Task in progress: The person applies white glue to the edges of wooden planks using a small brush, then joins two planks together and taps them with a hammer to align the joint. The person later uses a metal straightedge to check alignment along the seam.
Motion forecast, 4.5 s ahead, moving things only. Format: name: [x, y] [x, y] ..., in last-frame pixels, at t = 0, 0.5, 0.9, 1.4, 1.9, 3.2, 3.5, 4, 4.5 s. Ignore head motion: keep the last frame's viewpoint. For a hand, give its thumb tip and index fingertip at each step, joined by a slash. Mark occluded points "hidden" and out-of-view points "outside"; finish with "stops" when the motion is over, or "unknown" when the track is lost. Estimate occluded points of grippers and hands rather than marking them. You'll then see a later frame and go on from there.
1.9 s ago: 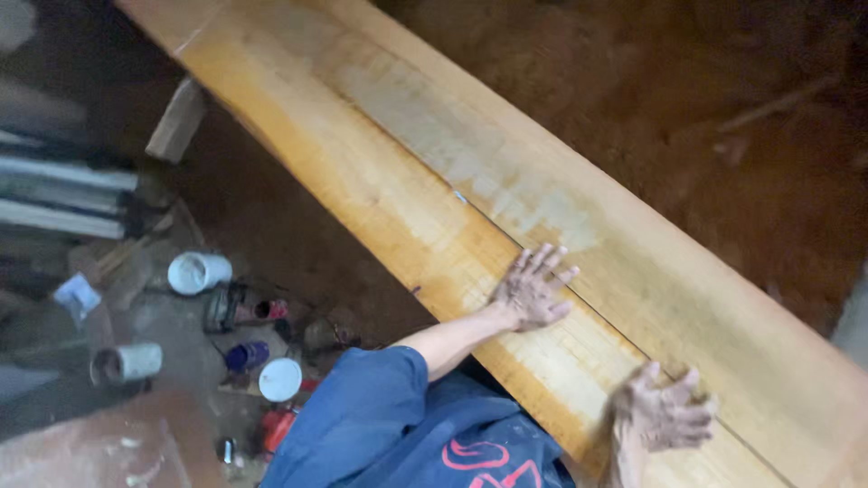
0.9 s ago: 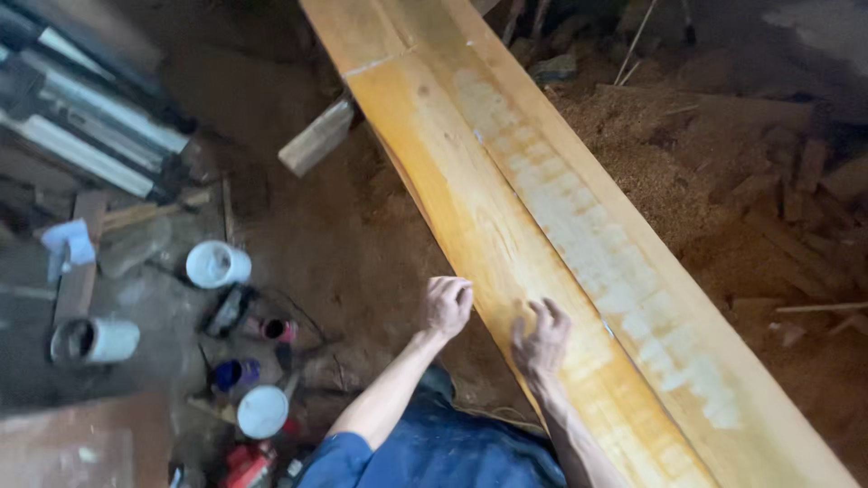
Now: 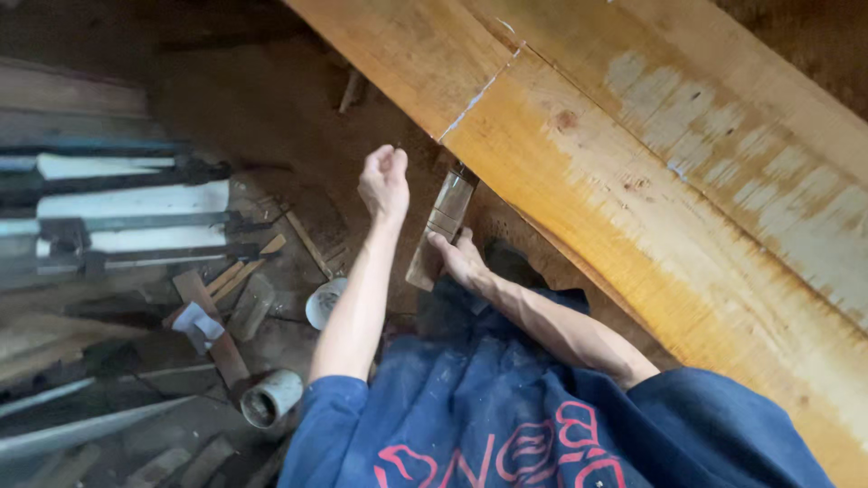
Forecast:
long yellow wooden plank: [705, 264] [705, 264] [705, 264] [705, 264] [663, 255] [814, 389] [828, 403] [825, 376] [825, 376]
brown wooden support beam: [442, 228] [443, 215] [426, 207] [428, 208] [430, 206] [455, 248] [455, 248] [455, 248] hidden
left hand: [400, 151]/[389, 148] [408, 80]/[407, 85] [409, 87]/[410, 92] [407, 83]/[407, 89] [458, 142]/[451, 131] [454, 124]/[449, 115] [454, 144]/[449, 132] [450, 132]/[442, 125] [612, 314]/[605, 289]
right hand: [435, 236]/[460, 230] [432, 222]/[459, 230] [415, 217]/[443, 227] [413, 213]/[440, 225] [405, 225]/[452, 215] [548, 208]/[540, 204] [547, 222]/[540, 218] [539, 266]/[529, 269] [660, 476]/[655, 470]

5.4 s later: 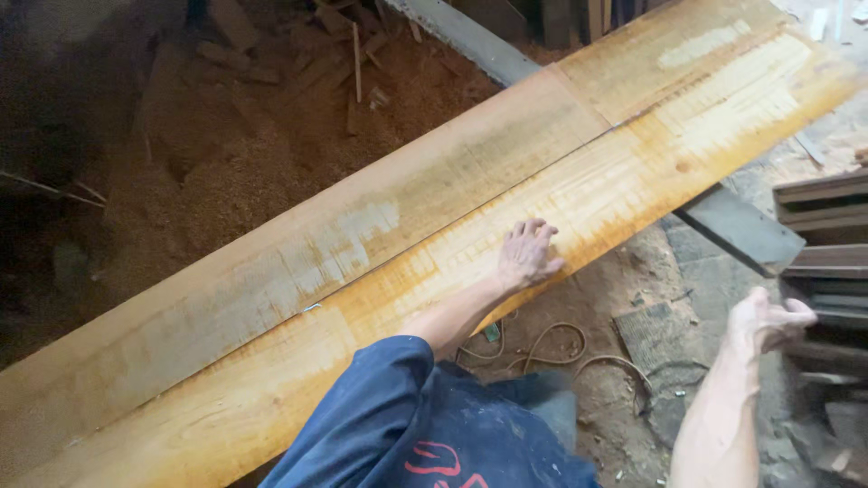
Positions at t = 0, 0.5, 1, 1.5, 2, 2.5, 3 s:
long yellow wooden plank: [407, 291] [379, 314] [387, 315] [382, 310] [384, 318] [388, 317] [401, 317]
grey support board: [739, 228] [711, 231] [700, 240] [698, 237] [701, 244] [700, 244] [711, 249]
left hand: [561, 266]/[553, 235] [565, 274]/[572, 224] [564, 283]/[569, 232] [569, 274]/[573, 226] [562, 279]/[571, 229] [566, 281]/[569, 232] [557, 280]/[569, 232]
right hand: [754, 293]/[790, 296] [737, 225]/[754, 231] [734, 237]/[748, 252] [719, 238]/[734, 248] [721, 238]/[735, 245] [717, 238]/[730, 247] [728, 244]/[743, 260]

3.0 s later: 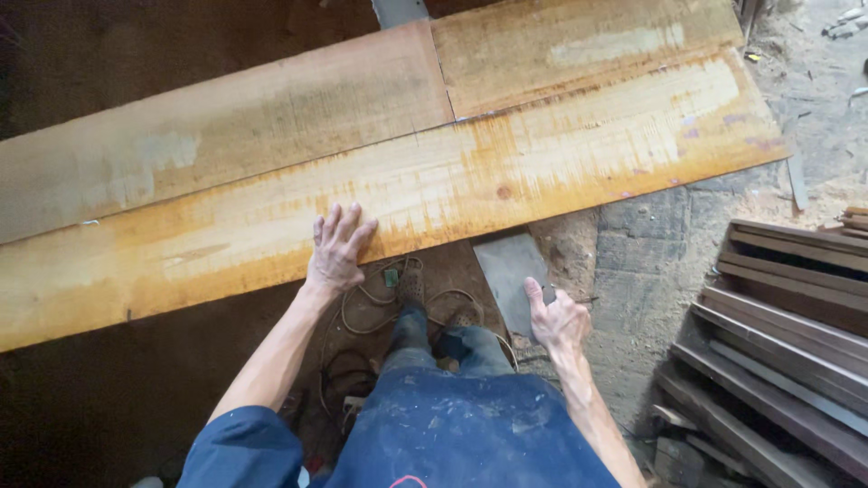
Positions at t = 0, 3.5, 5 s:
long yellow wooden plank: [203, 251] [170, 244] [170, 244]
grey support board: [515, 278] hidden [480, 290]
left hand: [355, 261]/[373, 218] outside/[365, 9] [388, 132]/[364, 94]

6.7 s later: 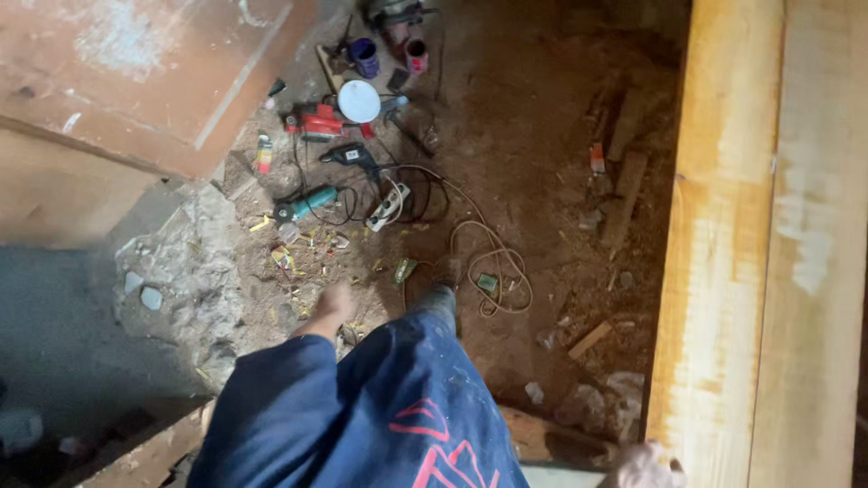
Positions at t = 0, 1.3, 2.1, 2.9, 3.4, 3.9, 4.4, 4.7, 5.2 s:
left hand: [355, 295]/[355, 289] [436, 101]/[426, 112] outside outside outside outside outside outside outside

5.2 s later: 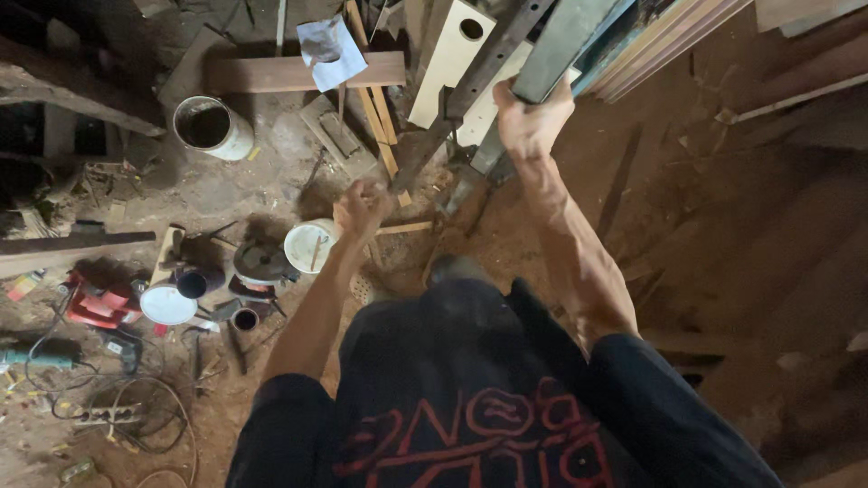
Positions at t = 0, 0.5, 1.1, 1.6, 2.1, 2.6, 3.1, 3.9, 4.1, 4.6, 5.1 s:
blue-grey metal bar clamp: [542, 75] [485, 102] [195, 208] outside outside outside outside outside outside outside outside
left hand: [388, 195]/[375, 181] [408, 215]/[391, 195] [369, 240]/[316, 247] [275, 364]/[252, 388] outside outside outside outside outside outside outside
right hand: [505, 85]/[519, 79] [447, 119]/[451, 117] [159, 293]/[166, 268] outside outside outside outside outside outside outside outside

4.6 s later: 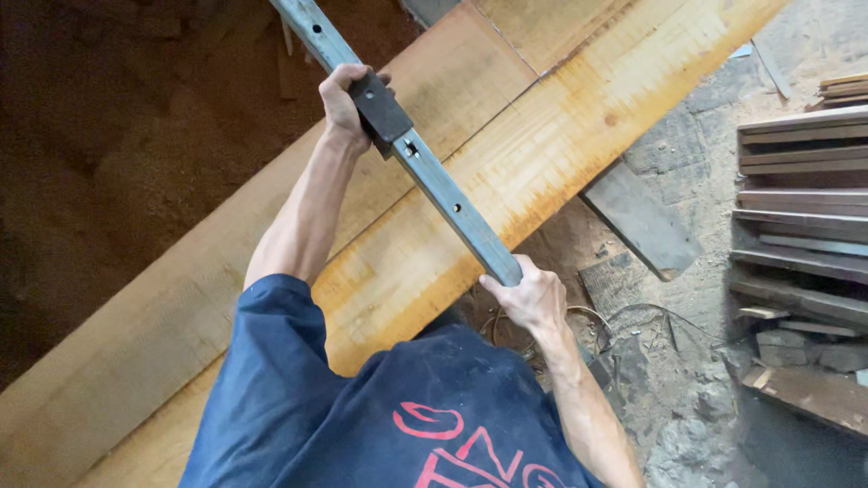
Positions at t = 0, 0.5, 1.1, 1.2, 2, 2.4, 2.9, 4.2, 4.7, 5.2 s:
blue-grey metal bar clamp: [387, 122] [350, 58] [358, 67] [361, 63] [365, 65] [356, 70] [359, 71] [380, 84] [365, 72] [366, 72]
left hand: [361, 71]/[376, 75] outside/[332, 9] [329, 17]/[341, 23] [331, 14]/[344, 22] [343, 113]/[330, 133] [334, 112]/[323, 129] [335, 114]/[327, 135] [474, 246]/[443, 212] [369, 97]/[322, 85] [372, 58]/[370, 79]
right hand: [484, 279]/[509, 260] [432, 201]/[457, 190] [438, 207]/[461, 197] [440, 205]/[463, 195] [449, 216]/[471, 196] [444, 219]/[462, 201] [448, 223]/[464, 199] [499, 281]/[511, 254] [478, 257]/[500, 228] [477, 255]/[504, 235]

